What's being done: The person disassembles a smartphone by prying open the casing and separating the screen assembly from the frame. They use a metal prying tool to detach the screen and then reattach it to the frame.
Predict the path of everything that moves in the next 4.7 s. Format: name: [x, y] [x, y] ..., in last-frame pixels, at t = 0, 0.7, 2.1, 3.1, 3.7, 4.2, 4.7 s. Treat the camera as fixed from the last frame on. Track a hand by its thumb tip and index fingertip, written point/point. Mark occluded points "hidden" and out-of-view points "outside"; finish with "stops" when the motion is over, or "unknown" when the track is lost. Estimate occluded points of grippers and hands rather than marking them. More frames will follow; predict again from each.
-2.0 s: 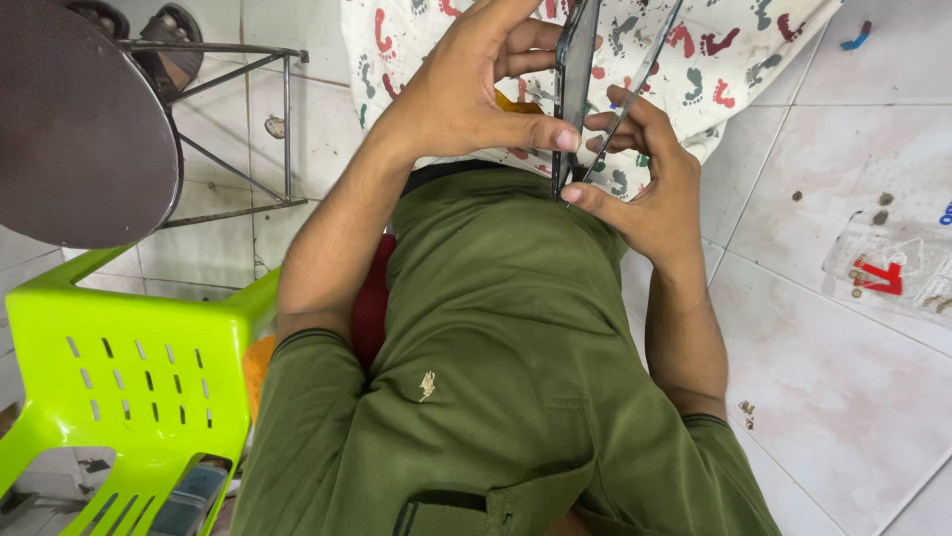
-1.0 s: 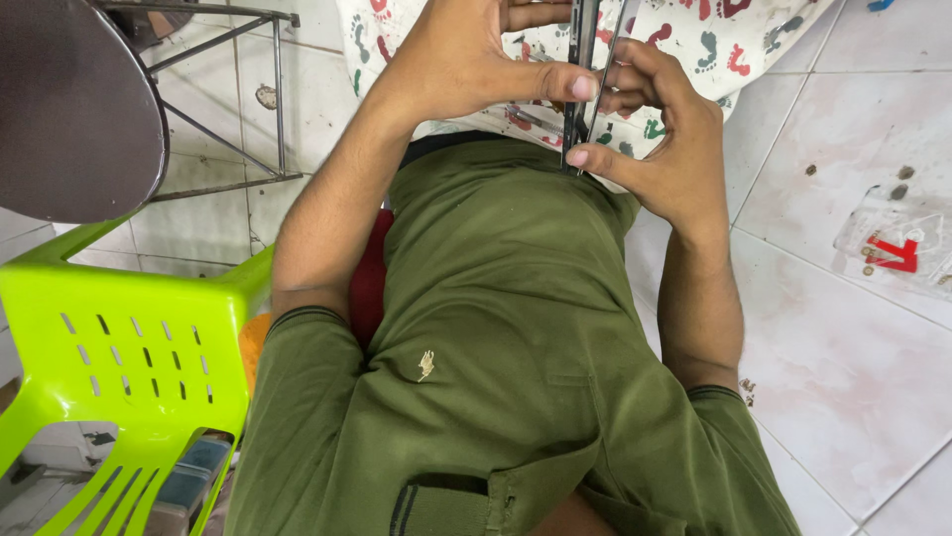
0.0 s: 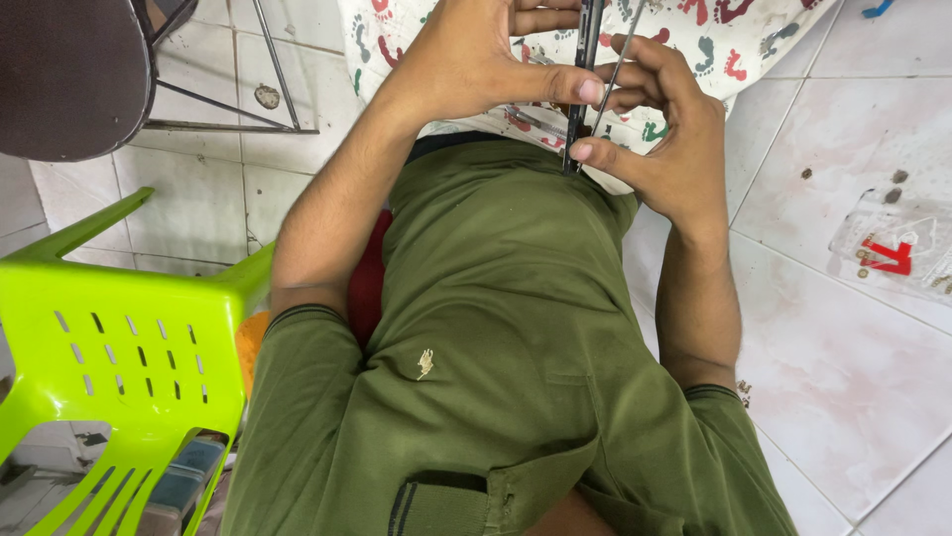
black smartphone frame: [582, 71] [575, 64] [631, 126] [608, 98] [603, 96] [617, 99] [692, 134]
phone screen with purple lettering: [617, 67] [581, 64] [623, 144] [591, 114] [588, 112] [599, 118] [688, 139]
left hand: [592, 96]/outside [576, 91]/outside [605, 115]/[623, 71] outside outside [500, 24]/outside [605, 82]/outside
right hand: [566, 151]/[619, 50] [548, 164]/[638, 39] [597, 158]/[642, 161] [667, 213]/[687, 184] [693, 221]/[689, 170] [701, 211]/[704, 180] [675, 156]/[816, 176]

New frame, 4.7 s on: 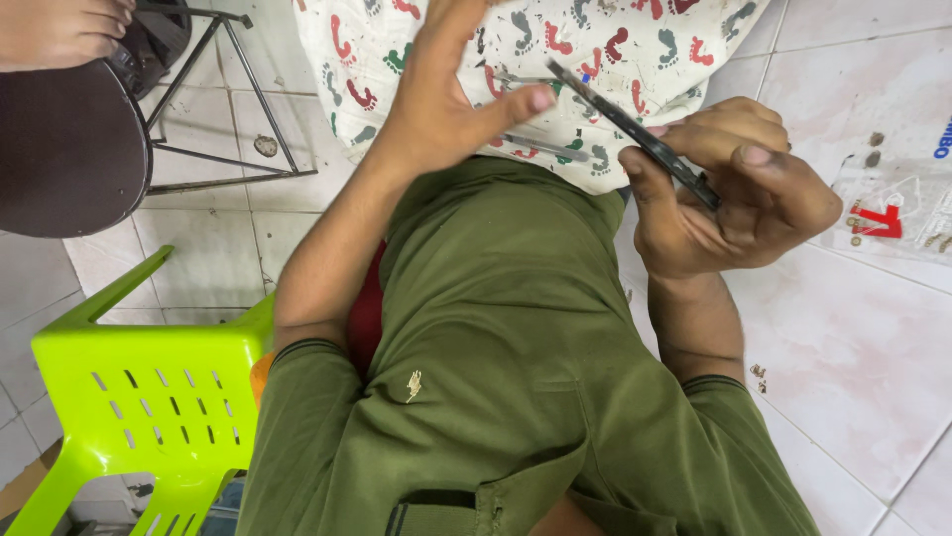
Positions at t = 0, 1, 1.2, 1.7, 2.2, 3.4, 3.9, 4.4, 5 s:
black smartphone frame: [632, 131] [622, 135] [611, 141] [605, 167] [598, 180] [589, 181] [573, 177] [564, 158] [600, 161]
phone screen with purple lettering: [629, 137] [617, 143] [608, 146] [603, 172] [594, 185] [585, 186] [570, 182] [558, 165] [592, 168]
left hand: [544, 91]/outside [577, 134]/[580, 93] [592, 160]/[609, 113] [597, 185]/[599, 149] [602, 194]/[588, 155] [613, 214]/[587, 163] [591, 214]/[562, 167] [551, 163]/[545, 118] [612, 204]/[577, 134]
right hand: [622, 154]/[754, 160] [688, 171]/[691, 135] [657, 168]/[668, 133] [637, 182]/[661, 154] [632, 208]/[641, 165] [623, 218]/[633, 178] [614, 231]/[625, 187] [583, 248]/[613, 104] [601, 266]/[638, 127]

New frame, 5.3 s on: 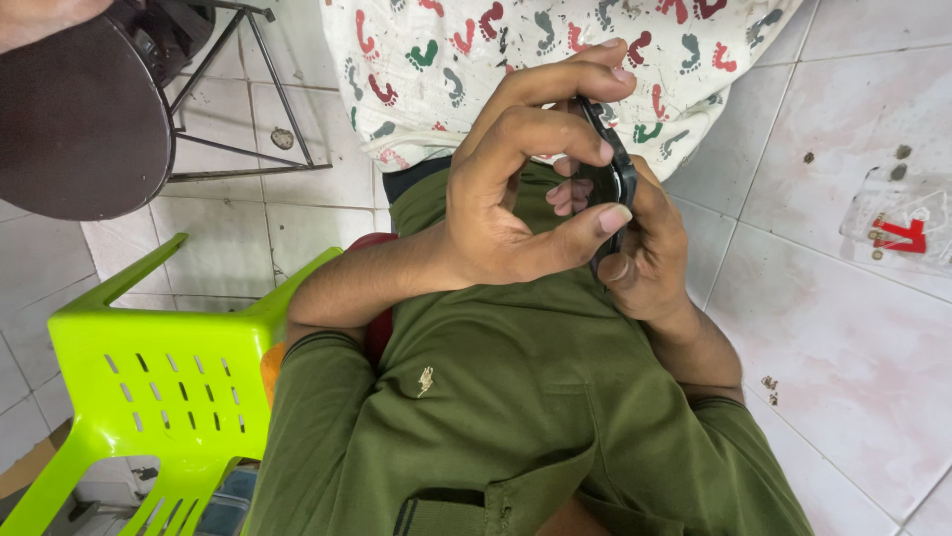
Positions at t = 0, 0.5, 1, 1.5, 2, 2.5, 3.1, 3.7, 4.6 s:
black smartphone frame: [617, 171] [608, 179] [653, 206] [648, 213] [645, 196] [643, 178] [598, 233] [580, 216] [599, 129]
phone screen with purple lettering: [607, 179] [600, 184] [620, 218] [612, 223] [611, 208] [610, 179] [583, 238] [574, 222] [583, 143]
left hand: [614, 211]/[595, 147] [596, 225]/[585, 172] [603, 292]/[611, 131] [600, 288]/[600, 173] [605, 278]/[610, 178] [608, 267]/[613, 196] [594, 263]/[622, 202] [593, 170]/[607, 151] [496, 56]/[524, 32]
right hand: [612, 278]/[602, 163] [580, 285]/[595, 168] [580, 298]/[661, 199] [576, 299]/[652, 198] [562, 282]/[622, 177] [564, 284]/[603, 176] [584, 325]/[575, 239] [646, 301]/[560, 226] [683, 224]/[659, 195]

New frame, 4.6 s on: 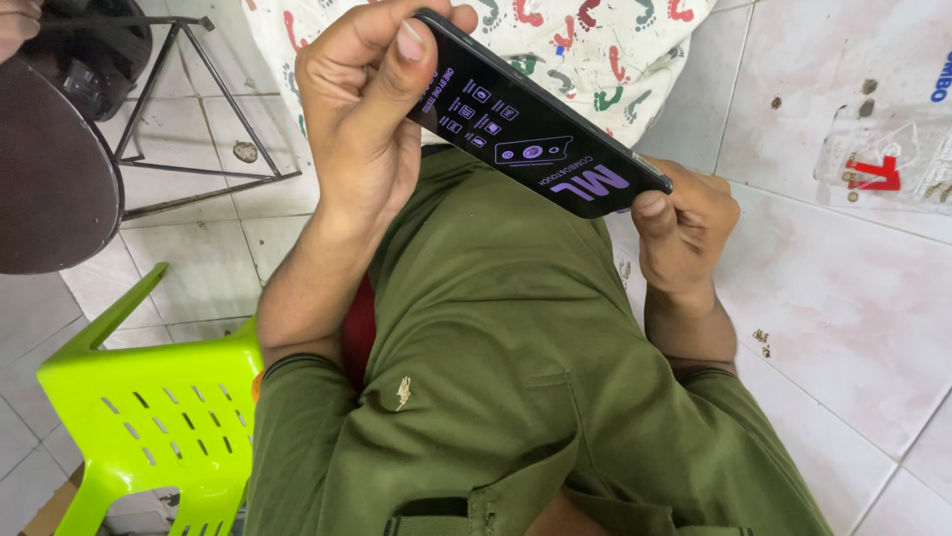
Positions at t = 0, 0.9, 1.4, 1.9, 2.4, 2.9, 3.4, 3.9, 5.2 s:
black smartphone frame: [543, 107] [602, 186] [606, 181] [639, 210] [671, 199] [621, 200] [610, 214] [603, 205] [578, 182]
phone screen with purple lettering: [528, 125] [601, 195] [605, 187] [638, 218] [673, 213] [622, 207] [609, 219] [603, 214] [578, 186]
left hand: [410, 46]/[441, 14] [543, 222]/[547, 186] [542, 209]/[533, 171] [584, 249]/[622, 187] [570, 262]/[563, 215] [549, 218]/[547, 183] [554, 210]/[556, 179] [558, 219]/[556, 184] [574, 201]/[570, 160]
right hand: [648, 196]/[624, 167] [694, 168]/[666, 137] [692, 193]/[694, 158] [614, 190]/[628, 155] [649, 175]/[675, 155] [643, 201]/[669, 152] [658, 216]/[661, 188] [633, 207]/[664, 186] [574, 217]/[594, 163]

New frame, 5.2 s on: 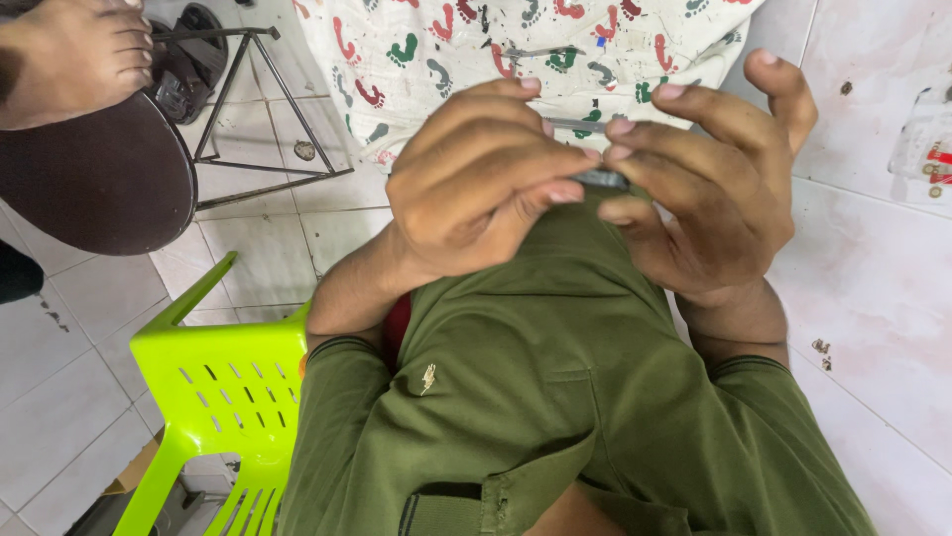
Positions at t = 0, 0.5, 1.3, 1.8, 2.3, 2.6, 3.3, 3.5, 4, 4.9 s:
black smartphone frame: [595, 177] [501, 75] [531, 94] [685, 128] [633, 174] [625, 193] [586, 160] [576, 167] [523, 73] [546, 104]
phone screen with purple lettering: [595, 182] [489, 90] [521, 113] [680, 135] [631, 180] [623, 197] [578, 188] [582, 197] [513, 89] [538, 118]
left hand: [589, 197]/[583, 155] outside [377, 36]/[401, 50] [582, 99]/[589, 69] [598, 195]/[614, 142] [595, 204]/[604, 161] [550, 162]/[552, 132] [584, 185]/[579, 143] [374, 1]/[395, 20] [400, 56]/[413, 38]
right hand: [591, 214]/[615, 158] [600, 196]/[615, 130] [661, 193]/[665, 165] [692, 152]/[861, 137] [611, 182]/[629, 158] [606, 195]/[752, 153] [657, 173]/[672, 146] [630, 146]/[654, 126] [652, 160]/[659, 103] [689, 187]/[714, 164]

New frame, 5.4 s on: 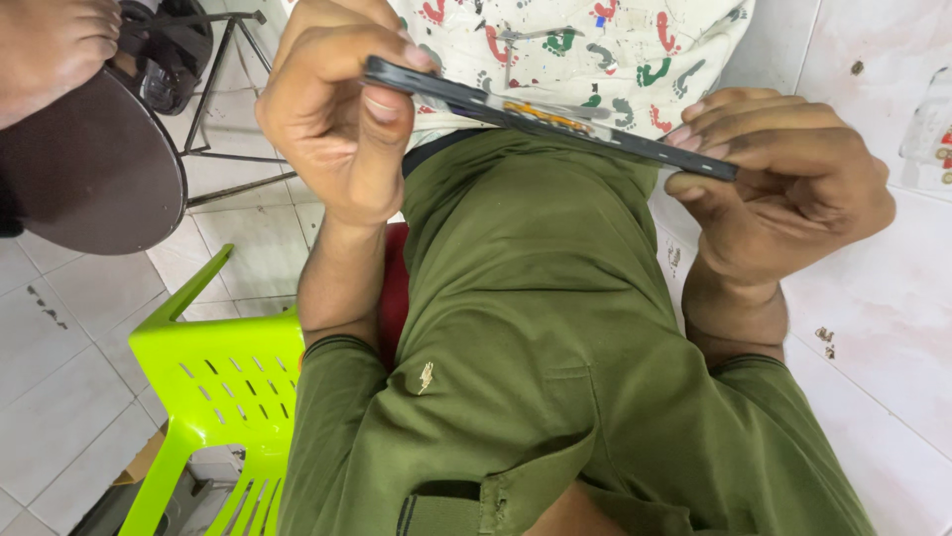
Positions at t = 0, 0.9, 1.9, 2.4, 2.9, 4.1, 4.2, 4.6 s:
black smartphone frame: [550, 122] [622, 193] [608, 84] [604, 71] [592, 63] [605, 57] [606, 59] [617, 64]
phone screen with purple lettering: [546, 130] [621, 204] [603, 105] [601, 77] [592, 69] [605, 61] [607, 63] [618, 69]
left hand: [398, 96]/[413, 50] [479, 232]/[498, 171] [450, 47]/[442, 29] [449, 35]/[451, 2] [431, 115]/[418, 37] [452, 116]/[436, 48] [446, 113]/[435, 49] [451, 143]/[441, 46]
right hand: [677, 180]/[738, 146] [730, 209]/[779, 171] [782, 132]/[804, 94] [745, 113]/[776, 44] [746, 128]/outside [751, 111]/[742, 136] [754, 108]/[741, 134] [763, 106]/[740, 124]

